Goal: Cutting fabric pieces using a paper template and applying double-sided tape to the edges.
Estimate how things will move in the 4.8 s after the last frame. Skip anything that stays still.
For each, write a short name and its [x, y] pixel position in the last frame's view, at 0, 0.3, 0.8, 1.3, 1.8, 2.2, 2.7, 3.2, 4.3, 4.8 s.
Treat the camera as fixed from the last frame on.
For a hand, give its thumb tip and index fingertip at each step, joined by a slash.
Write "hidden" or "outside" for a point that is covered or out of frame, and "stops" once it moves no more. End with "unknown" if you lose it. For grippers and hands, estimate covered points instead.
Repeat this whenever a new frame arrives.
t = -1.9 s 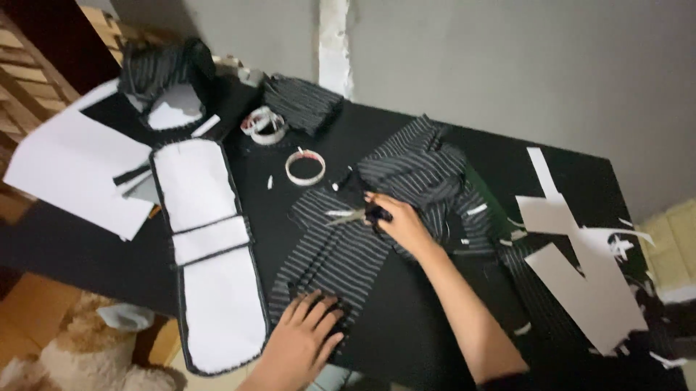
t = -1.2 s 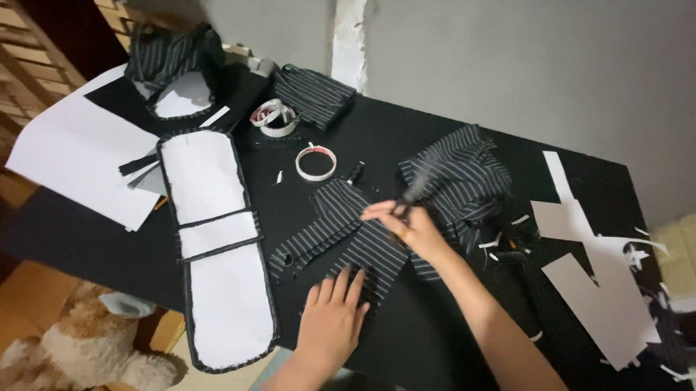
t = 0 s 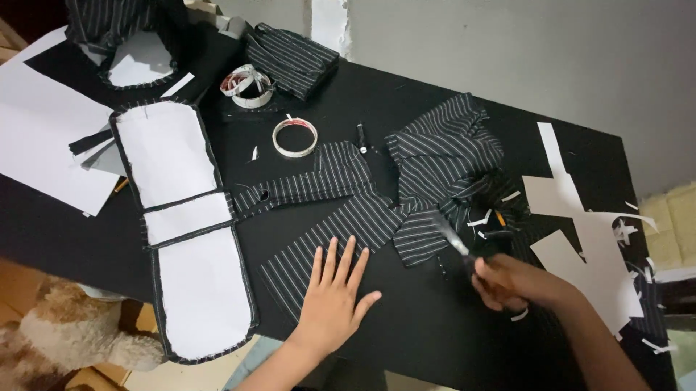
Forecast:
orange and black scissors: [470, 261] [441, 283] [430, 262] [428, 254] [430, 253] [429, 257] [427, 257] [422, 251] [414, 244] [412, 241]
left hand: [381, 293]/[369, 248] [382, 271]/[377, 243] [391, 282]/[382, 248] [390, 281]/[383, 249] [382, 248]/[379, 247] [379, 252]/[379, 250] [378, 254]/[380, 249] [377, 253]/[377, 253] [375, 255]/[377, 249] [380, 248]/[376, 232]
right hand: [477, 260]/[481, 298] [441, 280]/[465, 316] [423, 262]/[451, 293] [420, 258]/[450, 284] [423, 257]/[449, 282] [424, 264]/[449, 286] [422, 262]/[443, 287] [414, 256]/[437, 276] [411, 253]/[432, 272] [407, 253]/[428, 266]

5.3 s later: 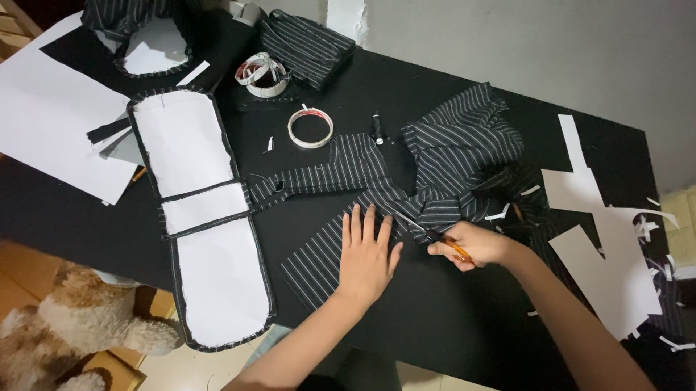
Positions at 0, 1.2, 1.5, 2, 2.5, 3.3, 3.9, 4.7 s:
orange and black scissors: [432, 234] [421, 228] [417, 227] [413, 226] [410, 225] [483, 282] [461, 311] [460, 309]
large black pinstriped fabric: [456, 155] [456, 155] [456, 155] [456, 155] [456, 155] [456, 155] [456, 155] [462, 111]
rectangular pinstriped fabric piece: [333, 250] [333, 251] [332, 252] [332, 252] [333, 254] [331, 261] [343, 266] [341, 264]
left hand: [401, 243]/[388, 220] [387, 240]/[382, 233] [386, 244]/[383, 235] [387, 247]/[384, 238] [390, 253]/[386, 242] [402, 262]/[390, 247] [416, 321]/[424, 282] [410, 313]/[413, 274]
right hand: [426, 249]/[448, 261] [411, 238]/[435, 252] [407, 234]/[430, 252] [403, 236]/[425, 249] [400, 234]/[424, 248] [470, 300]/[496, 314] [478, 327]/[485, 305] [528, 106]/[512, 91]

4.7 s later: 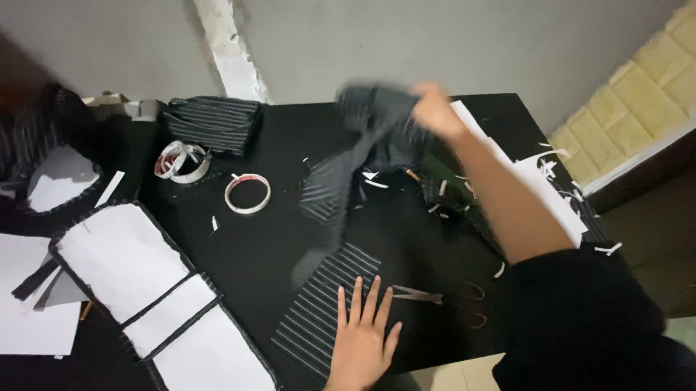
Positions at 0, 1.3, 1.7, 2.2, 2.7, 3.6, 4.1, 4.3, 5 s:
large black pinstriped fabric: [375, 130] [399, 106] stops
rectangular pinstriped fabric piece: [326, 307] [333, 319] [333, 319] [333, 319] [335, 306] [354, 291] [298, 305] [310, 300] [328, 306]
white rectangular paper template: [525, 219] [525, 219] [525, 219] [539, 215] [489, 257] [379, 330] [391, 332] [434, 282] [326, 304]
left hand: [403, 324]/[391, 288] outside outside [214, 388]/[187, 363] [338, 268]/[311, 246] [333, 246]/[334, 246] [284, 274]/[259, 245] [344, 310]/[318, 272] [305, 337]/[299, 305]
right hand: [424, 109]/[407, 101] [389, 281]/[395, 248] [542, 238]/[562, 218] [566, 235]/[561, 233] [511, 272]/[505, 264] [389, 303]/[390, 285] [436, 373]/[427, 358] [480, 330]/[481, 310] [353, 349]/[334, 330]

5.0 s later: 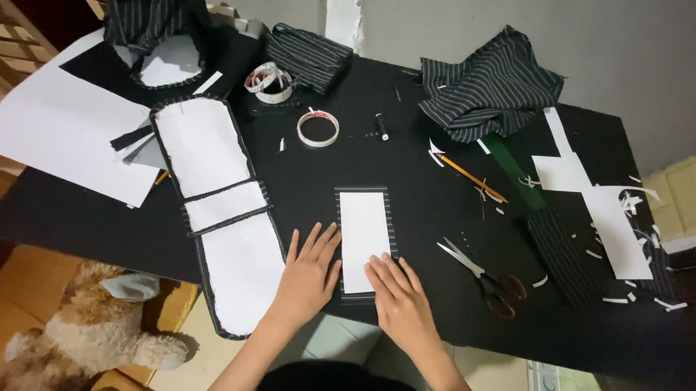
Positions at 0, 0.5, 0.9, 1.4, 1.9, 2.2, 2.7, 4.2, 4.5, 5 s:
orange and black scissors: [482, 275] [482, 275] [482, 275] [484, 269] [501, 257] [460, 222] [448, 219] [468, 315] [451, 306] [443, 294]
rectangular pinstriped fabric piece: [365, 245] [365, 245] [365, 245] [365, 245] [371, 242] [372, 235] [372, 226] [380, 228] stops
white rectangular paper template: [364, 241] [365, 240] [368, 239] [368, 241] [372, 243] [372, 237] [371, 225] [376, 228] stops
left hand: [338, 261]/[341, 232] [354, 258]/[360, 228] [362, 266]/[366, 236] [351, 267]/[365, 235] [392, 256]/[380, 218] [373, 257]/[395, 230] [402, 283]/[387, 242] [394, 269]/[391, 231] stops
right hand: [378, 287]/[367, 264] [396, 301]/[384, 265] [502, 287]/[507, 272] [492, 295]/[503, 283] [467, 265]/[468, 260] [432, 228]/[438, 227] [428, 229]/[428, 228] [482, 319]/[470, 374] [455, 305]/[450, 349] [434, 298]/[439, 338]

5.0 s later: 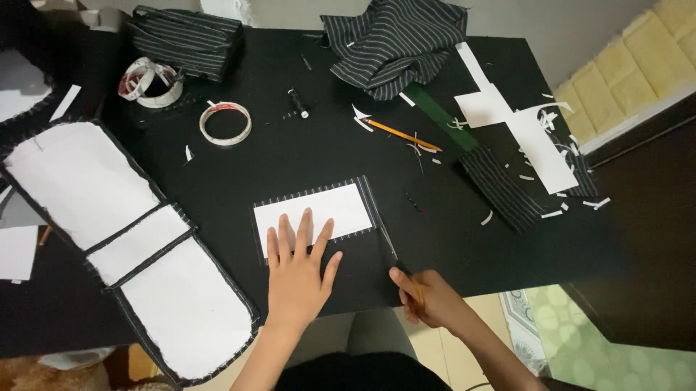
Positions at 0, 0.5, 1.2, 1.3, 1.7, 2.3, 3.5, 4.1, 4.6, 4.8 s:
orange and black scissors: [398, 263] [394, 264] [394, 265] [394, 266] [398, 265] [394, 254] [386, 240] [384, 239] [385, 231] [384, 230]
left hand: [340, 255]/[332, 219] [340, 255]/[331, 220] [353, 251]/[342, 214] [368, 247]/[366, 224] [360, 231]/[369, 243] [364, 233]/[372, 239] [361, 234]/[370, 245] [365, 233]/[369, 245] [377, 232]/[371, 243] [375, 234]/[370, 242]
right hand: [391, 269]/[406, 305] [387, 273]/[408, 308] [386, 275]/[410, 306] [388, 274]/[414, 308] [392, 274]/[409, 304] [386, 259]/[400, 292] [381, 246]/[396, 281] [378, 243]/[395, 275] [375, 234]/[387, 265] [374, 233]/[387, 264]

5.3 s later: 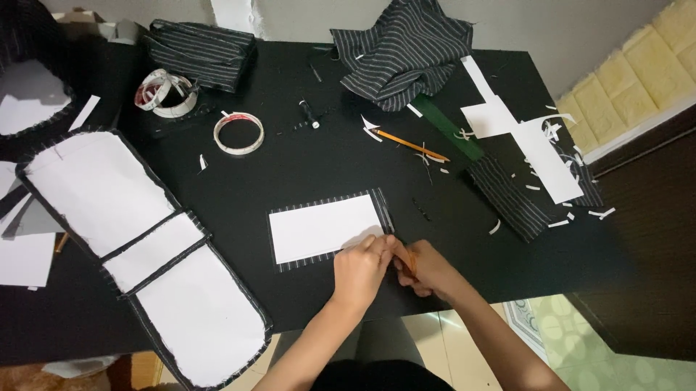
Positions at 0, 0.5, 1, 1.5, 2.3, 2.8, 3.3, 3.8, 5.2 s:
orange and black scissors: [394, 236] [392, 230] [391, 221] [391, 224] [423, 209] [335, 239] stops
orange pencil: [411, 144] [411, 144] [411, 144] [411, 144] [411, 144] [411, 144] [411, 144] [411, 144] [450, 180]
thin dark fabric strip: hidden hidden hidden hidden [392, 206] [392, 206] [435, 173] hidden hidden
left hand: [385, 247]/[381, 253] [383, 247]/[382, 254] [382, 239]/[381, 245] [381, 239]/[380, 239] [380, 273]/[381, 252] [343, 289]/[324, 252] [344, 281]/[329, 252] [336, 280]/[329, 257] [340, 328]/[340, 304]
right hand: [384, 238]/[398, 269] [384, 233]/[396, 261] [385, 222]/[401, 258] [383, 229]/[406, 258] [416, 224]/[437, 247] [360, 248]/[358, 243] [451, 187]/[446, 187] [462, 170]/[463, 159] [456, 194]/[454, 192]

